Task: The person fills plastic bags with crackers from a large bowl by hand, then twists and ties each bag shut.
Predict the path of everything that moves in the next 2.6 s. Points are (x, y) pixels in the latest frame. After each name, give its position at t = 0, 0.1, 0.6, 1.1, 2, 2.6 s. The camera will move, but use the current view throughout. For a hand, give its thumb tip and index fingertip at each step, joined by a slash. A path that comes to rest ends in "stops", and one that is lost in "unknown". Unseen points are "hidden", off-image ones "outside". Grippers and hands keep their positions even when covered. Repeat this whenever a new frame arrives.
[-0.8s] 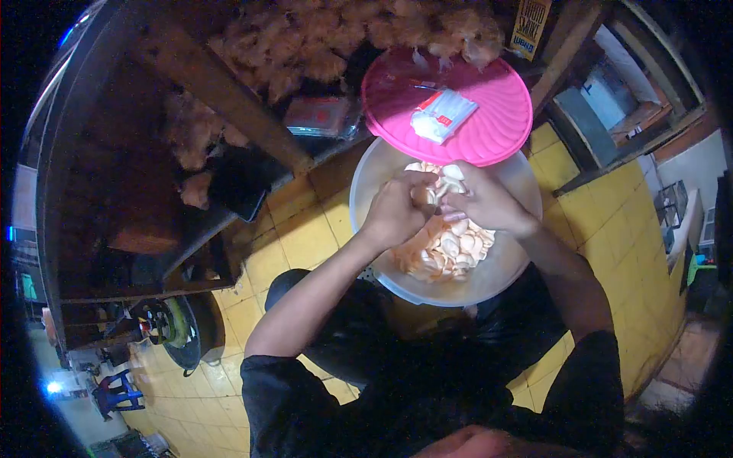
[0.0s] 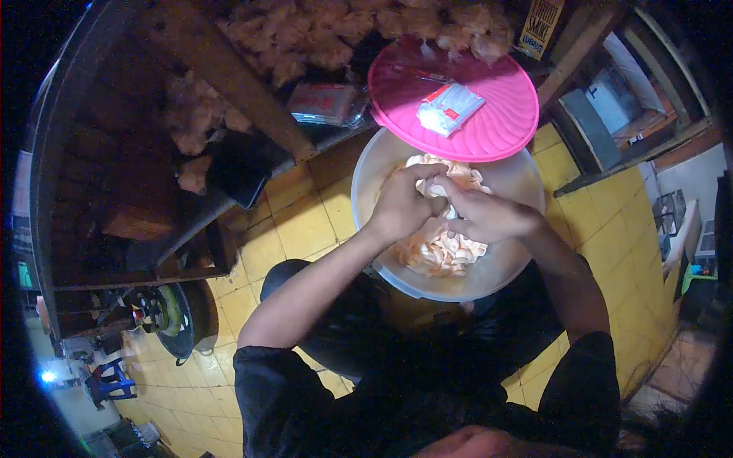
small clear plastic bag: (435, 206) (434, 205) (413, 191) (419, 191) (438, 203) (426, 204)
handful of crackers: hidden hidden hidden (428, 254) (454, 178) hidden
left hand: (445, 202)/(442, 169) (440, 197)/(444, 166) (397, 167)/(411, 157) (404, 164)/(413, 161) (446, 195)/(450, 160) (427, 171)/(434, 160)
right hand: (453, 219)/(438, 189) (450, 219)/(437, 192) (444, 221)/(440, 199) (435, 272)/(432, 264) (450, 176)/(452, 157) (440, 187)/(448, 184)

